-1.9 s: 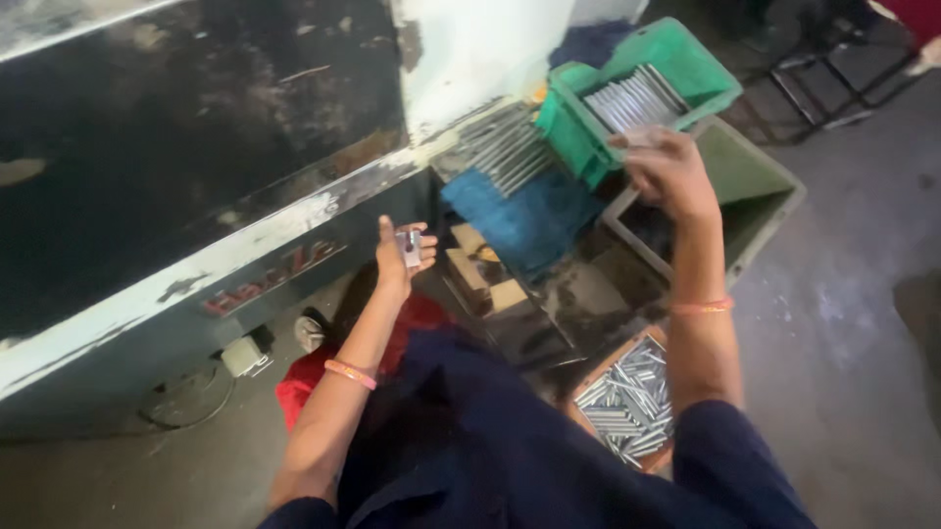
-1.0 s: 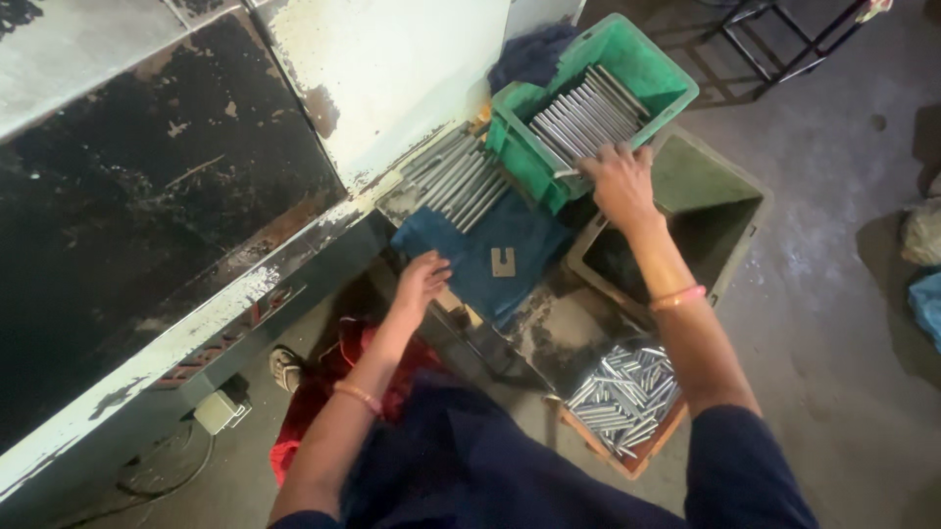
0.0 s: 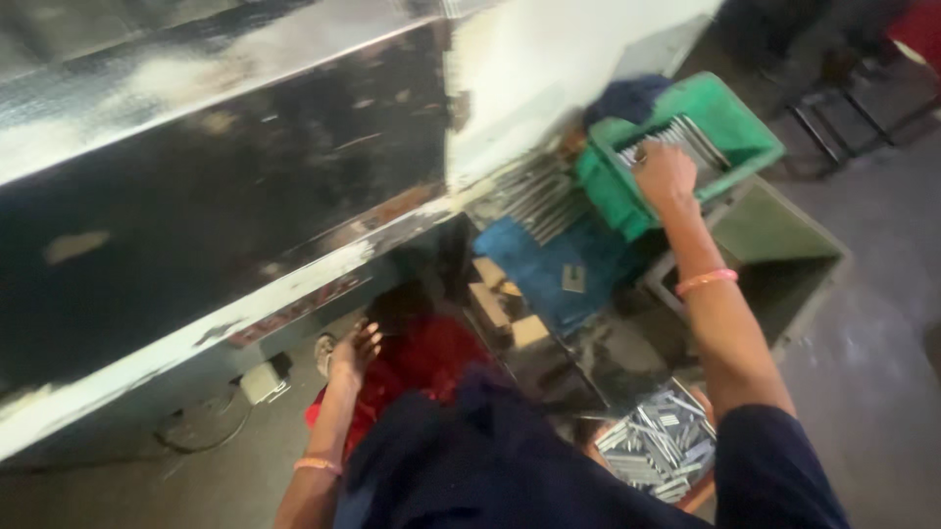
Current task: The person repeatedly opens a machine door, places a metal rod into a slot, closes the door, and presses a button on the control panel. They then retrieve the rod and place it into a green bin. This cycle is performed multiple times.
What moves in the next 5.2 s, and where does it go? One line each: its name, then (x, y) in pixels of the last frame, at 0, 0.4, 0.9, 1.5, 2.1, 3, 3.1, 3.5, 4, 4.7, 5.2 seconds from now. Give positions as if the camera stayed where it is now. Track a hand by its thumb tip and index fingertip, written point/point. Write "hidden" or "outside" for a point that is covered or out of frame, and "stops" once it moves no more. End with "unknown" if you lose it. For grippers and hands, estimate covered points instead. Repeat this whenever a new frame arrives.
left hand: (358, 316)/(370, 304) (248, 361)/(269, 340) (193, 429)/(201, 407) outside outside outside outside outside outside outside outside
right hand: (637, 162)/(636, 156) (367, 91)/(363, 59) outside outside outside outside outside outside outside outside outside

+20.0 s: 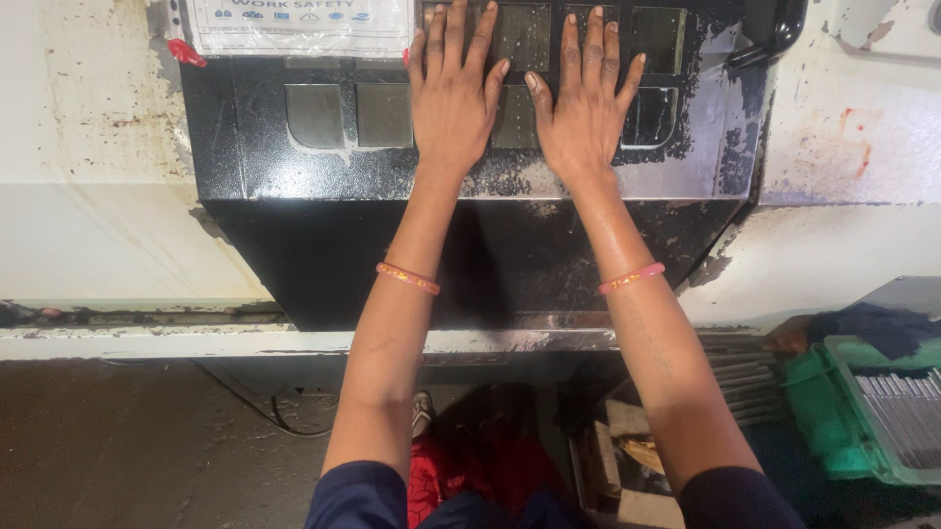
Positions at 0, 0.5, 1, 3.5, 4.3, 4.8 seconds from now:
shiny metal rod: hidden hidden hidden (753, 425) (629, 359) (563, 387)

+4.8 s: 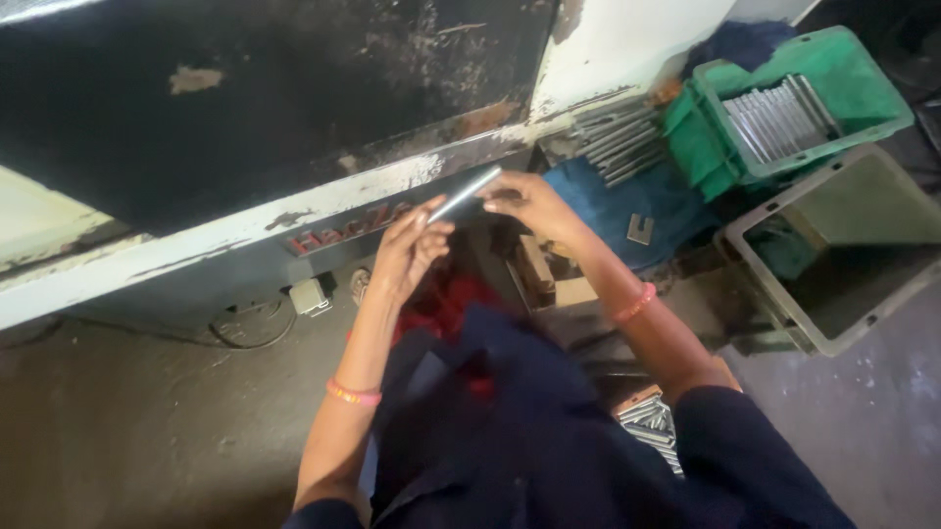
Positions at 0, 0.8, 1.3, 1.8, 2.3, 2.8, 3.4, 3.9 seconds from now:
shiny metal rod: (463, 195) (422, 247) (456, 235) (485, 209) (490, 201) (490, 240) (468, 228) (471, 208)
shiny metal rod: hidden (638, 162) (642, 189) stops
left hand: (421, 214)/(440, 199) (386, 261)/(408, 249) (419, 248)/(441, 237) (451, 231)/(480, 201) (434, 214)/(449, 195) (458, 238)/(471, 219) (439, 223)/(452, 212) (443, 252)/(449, 230)
right hand: (494, 203)/(486, 187) (609, 169)/(599, 158) (521, 218)/(517, 189) (512, 194)/(505, 175) (492, 206)/(515, 149) (471, 236)/(460, 222) (473, 223)/(463, 213) (486, 199)/(473, 187)

